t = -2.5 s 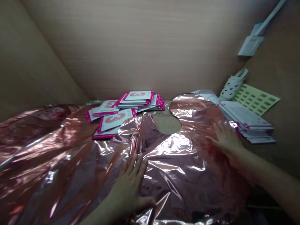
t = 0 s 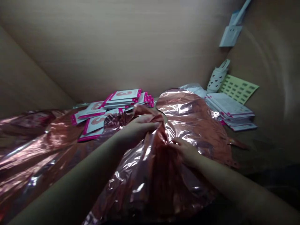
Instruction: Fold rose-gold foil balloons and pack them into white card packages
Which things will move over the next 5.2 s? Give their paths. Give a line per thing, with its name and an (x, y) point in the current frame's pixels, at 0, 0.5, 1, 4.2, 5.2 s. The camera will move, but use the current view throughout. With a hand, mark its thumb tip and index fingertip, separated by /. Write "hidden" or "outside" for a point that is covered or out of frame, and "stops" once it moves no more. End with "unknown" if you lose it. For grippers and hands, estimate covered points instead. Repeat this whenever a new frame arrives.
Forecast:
rose-gold foil number balloon: (166, 153) (199, 150) (199, 150) (180, 140) (156, 130)
left hand: (163, 128)/(166, 124) (192, 128)/(193, 126) (187, 156)/(181, 133) (168, 152)/(175, 141) (171, 135)/(169, 134)

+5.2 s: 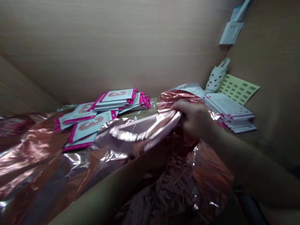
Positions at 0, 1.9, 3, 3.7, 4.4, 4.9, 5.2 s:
rose-gold foil number balloon: (155, 137) (156, 159) (152, 173) (159, 177) (165, 173) (170, 167) (182, 158)
left hand: (171, 141)/(169, 139) (140, 205)/(144, 187) (115, 221)/(116, 216) (123, 220)/(136, 206) (127, 222)/(138, 210) (133, 208)/(145, 198) (150, 214)/(162, 178)
right hand: (177, 118)/(170, 114) (175, 169)/(168, 166) (167, 217)/(164, 211) outside/(151, 216) (167, 171)/(164, 168) (180, 139)/(183, 135) (205, 145)/(206, 145)

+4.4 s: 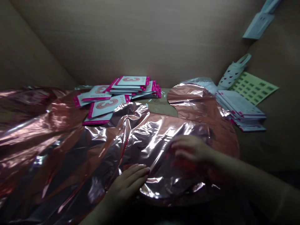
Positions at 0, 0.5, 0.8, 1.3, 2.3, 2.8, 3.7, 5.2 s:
rose-gold foil number balloon: (173, 153) (177, 149) (189, 144) (192, 143) (180, 145) (171, 146) (165, 147) (165, 154)
left hand: (140, 185)/(148, 178) (144, 176)/(155, 171) (157, 184)/(170, 157) (173, 167)/(180, 155) (160, 170)/(167, 165) (159, 177)/(159, 179) (196, 183)/(195, 157) (157, 166)/(157, 151)
right hand: (177, 151)/(173, 149) (188, 128)/(190, 125) (211, 136)/(211, 136) (228, 150)/(225, 151) (219, 148)/(215, 151) (206, 137)/(215, 146) (197, 133)/(199, 123) (193, 127)/(194, 133)

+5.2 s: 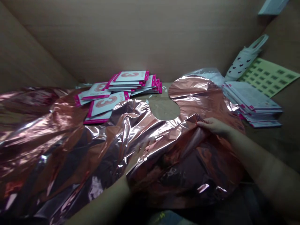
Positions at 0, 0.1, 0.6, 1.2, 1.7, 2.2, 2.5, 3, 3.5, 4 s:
rose-gold foil number balloon: (166, 153) (163, 152) (168, 147) (170, 139) (180, 152) (190, 155) (197, 163) (198, 154) (198, 157) (198, 153)
left hand: (158, 165)/(158, 149) (141, 173)/(143, 154) (175, 160)/(174, 141) (170, 157)/(162, 137) (176, 146)/(166, 149) (187, 160)/(187, 160) (176, 156)/(175, 144) (190, 174)/(192, 175) (199, 177)/(199, 168) (190, 168)/(194, 170)
right hand: (196, 124)/(198, 130) (195, 123)/(198, 129) (195, 121)/(197, 127) (189, 122)/(192, 113) (180, 117)/(179, 103) (207, 154)/(191, 141) (208, 171)/(199, 160) (216, 174)/(206, 172) (215, 168)/(213, 168) (211, 166)/(211, 170)

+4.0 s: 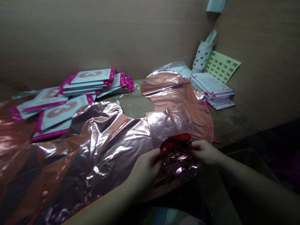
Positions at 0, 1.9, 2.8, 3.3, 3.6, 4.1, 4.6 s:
rose-gold foil number balloon: (171, 144) (152, 153) (148, 147) (156, 138) (162, 132) (172, 120) (192, 114)
white card package: (212, 84) (212, 84) (212, 84) (209, 82) (195, 103) (167, 155) (171, 152)
left hand: (164, 160)/(168, 161) (138, 145)/(139, 151) (124, 142)/(130, 142) unknown
right hand: (183, 153)/(185, 157) (163, 136)/(167, 147) (154, 152)/(163, 127) (211, 98)/(213, 83) (189, 122)/(188, 121) (179, 119)/(172, 114) (193, 115)/(195, 109)

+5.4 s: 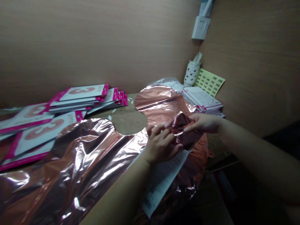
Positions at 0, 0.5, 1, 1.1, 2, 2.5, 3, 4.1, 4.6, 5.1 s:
rose-gold foil number balloon: (182, 130) (183, 132) (174, 134) (173, 136) (150, 154) (147, 160) (146, 175) hidden hidden hidden
white card package: (163, 176) (163, 177) (153, 185) (155, 185) (152, 208) (150, 223) outside (152, 204) (142, 201) (118, 169)
left hand: (180, 145)/(173, 142) (183, 149)/(175, 144) (167, 134)/(161, 137) (165, 135)/(159, 138) unknown
right hand: (185, 133)/(179, 130) (186, 137)/(176, 134) (162, 116)/(167, 127) (158, 118)/(165, 125) (135, 149)/(141, 141) (137, 156)/(142, 151) (142, 176)/(140, 180) (147, 175)/(145, 179) (197, 190)/(188, 192) (142, 171)/(126, 166)

